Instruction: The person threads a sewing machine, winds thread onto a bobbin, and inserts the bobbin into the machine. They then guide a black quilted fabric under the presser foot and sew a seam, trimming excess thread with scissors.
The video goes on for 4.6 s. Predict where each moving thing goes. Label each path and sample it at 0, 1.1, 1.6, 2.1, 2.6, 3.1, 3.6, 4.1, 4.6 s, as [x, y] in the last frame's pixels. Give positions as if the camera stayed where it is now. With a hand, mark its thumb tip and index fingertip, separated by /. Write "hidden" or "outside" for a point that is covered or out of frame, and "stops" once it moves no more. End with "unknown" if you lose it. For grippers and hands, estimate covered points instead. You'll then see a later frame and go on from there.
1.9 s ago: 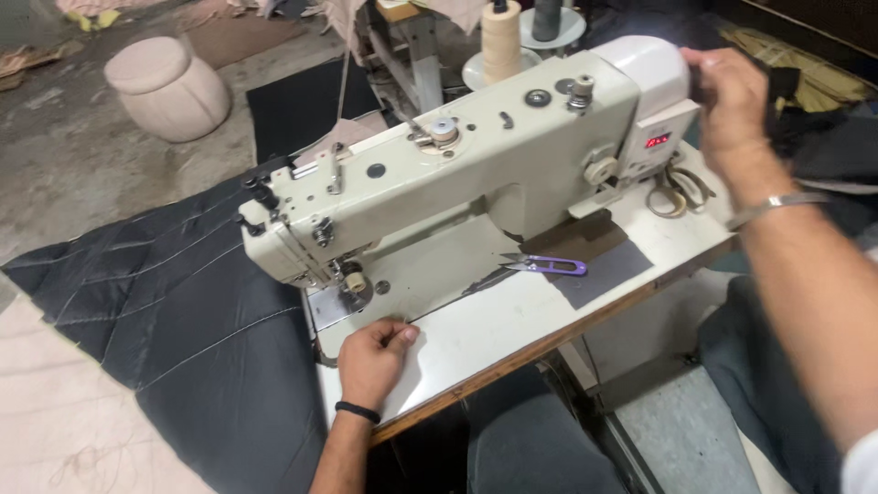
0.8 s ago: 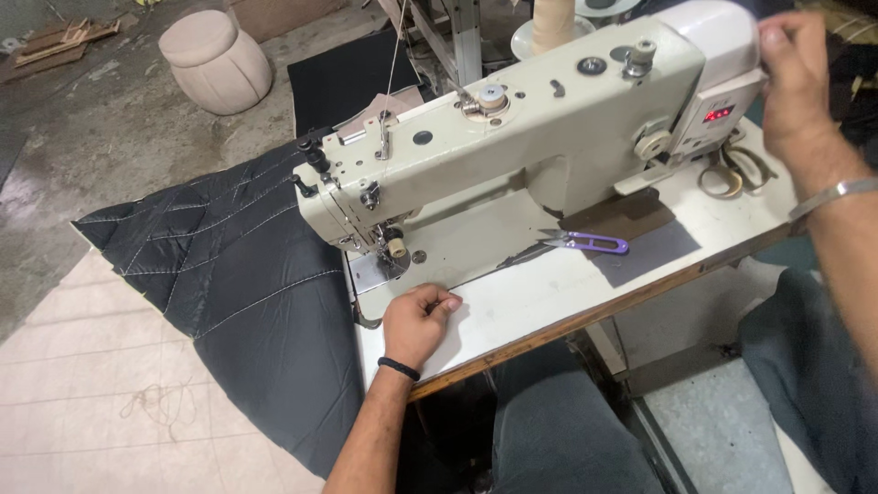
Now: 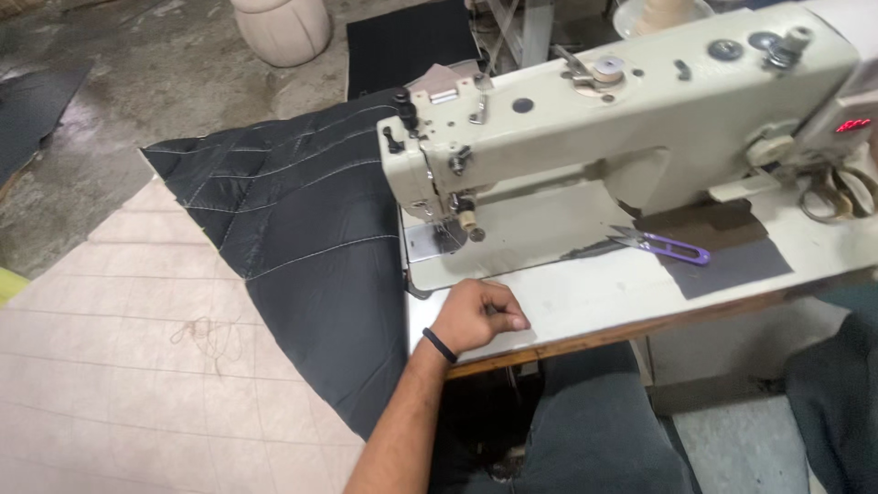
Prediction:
purple thread snips: [663, 246] [462, 270] [574, 224] [605, 240] [599, 227] [597, 232] [604, 220] [693, 238] [656, 242]
black and pink quilted fabric panel: [219, 302] [219, 302] [219, 302] [219, 302] [219, 302] [219, 302] [219, 302] [252, 302] [239, 308]
beige sewing thread: hidden [460, 268] [473, 267] [503, 270] [531, 273] [337, 259] [354, 259] stops
left hand: [522, 326]/[521, 323] [476, 304]/[479, 304] [497, 308]/[501, 306] [522, 286]/[509, 272] [486, 276]/[490, 279] [248, 298]/[232, 282] [285, 251]/[266, 248] [294, 268]/[267, 261] [281, 272]/[240, 270]
right hand: [800, 164]/[825, 148] [453, 260]/[459, 267] [574, 219]/[569, 221] [605, 236]/[602, 232] [582, 247]/[585, 240] [578, 251]/[579, 249] [601, 236]/[598, 232] [700, 245]/[678, 228] [667, 253]/[663, 225]

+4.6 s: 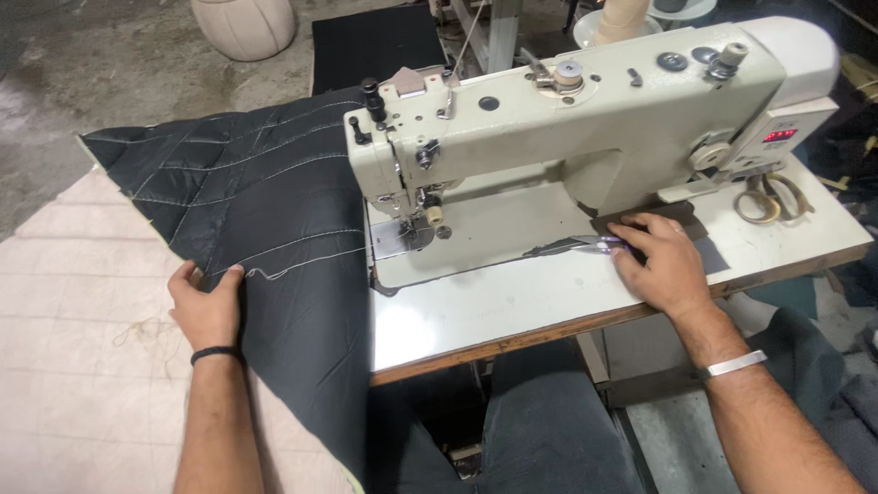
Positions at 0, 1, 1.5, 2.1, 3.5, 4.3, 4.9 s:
purple thread snips: [609, 243] [586, 247] stops
black and pink quilted fabric panel: [185, 302] [91, 377] [187, 367] [198, 369] [127, 430] [128, 425] [187, 388]
left hand: [235, 270]/[189, 267] [370, 356]/[375, 319] [217, 330]/[168, 308] [371, 311]/[365, 286] [357, 366]/[353, 350] [127, 374]/[144, 332] [370, 375]/[336, 332]
right hand: [619, 254]/[615, 227] [295, 296]/[321, 213] [393, 355]/[385, 277] [408, 315]/[411, 264] [267, 235]/[320, 221] [355, 328]/[366, 251] [388, 293]/[402, 280]

